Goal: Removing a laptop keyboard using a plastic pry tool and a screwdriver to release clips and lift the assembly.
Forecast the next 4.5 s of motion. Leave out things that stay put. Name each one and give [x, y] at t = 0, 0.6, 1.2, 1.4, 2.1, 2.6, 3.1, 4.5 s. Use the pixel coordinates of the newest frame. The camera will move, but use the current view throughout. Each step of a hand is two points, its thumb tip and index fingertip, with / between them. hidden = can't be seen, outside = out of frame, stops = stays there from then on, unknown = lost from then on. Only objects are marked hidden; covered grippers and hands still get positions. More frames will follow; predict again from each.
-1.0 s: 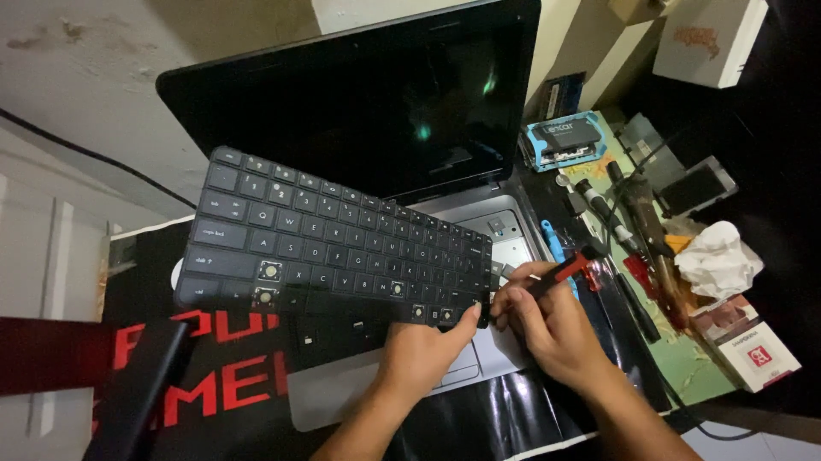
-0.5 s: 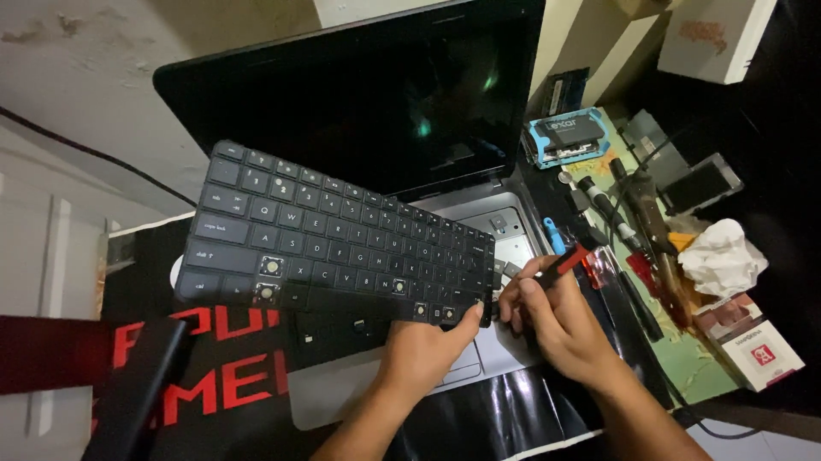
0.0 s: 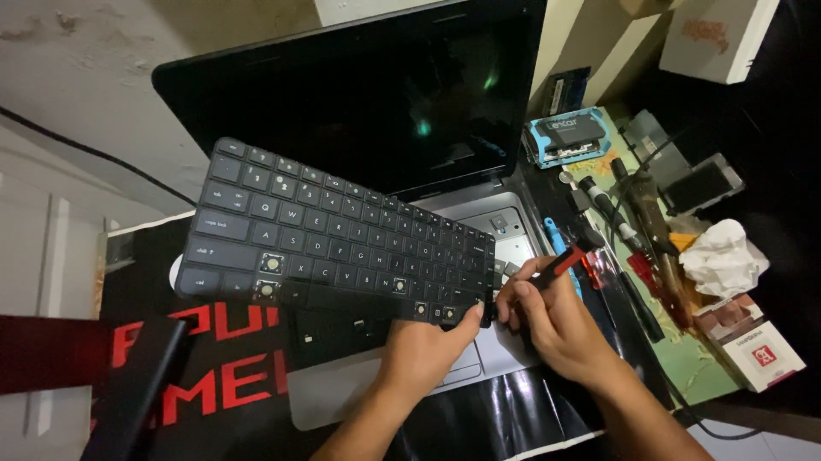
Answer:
black laptop keyboard with missing keys: [351, 245] [353, 244] [353, 243] [353, 244] [353, 244] [356, 248] [358, 247] [288, 279]
red and black screwdriver: [553, 270] [554, 280] [549, 283] [544, 275] [521, 290] [518, 294] [523, 294] [496, 252]
left hand: [478, 308]/[459, 288] [479, 309]/[464, 294] [478, 309]/[464, 298] [479, 308]/[466, 291] [477, 309]/[463, 282] [479, 310]/[460, 284] [478, 310]/[463, 284] [424, 290]/[440, 324]
right hand: [520, 286]/[518, 285] [521, 290]/[519, 292] [513, 299]/[513, 292] [509, 294]/[509, 292] [493, 306]/[489, 297] [493, 308]/[490, 298] [496, 308]/[492, 298] [464, 281]/[458, 284]

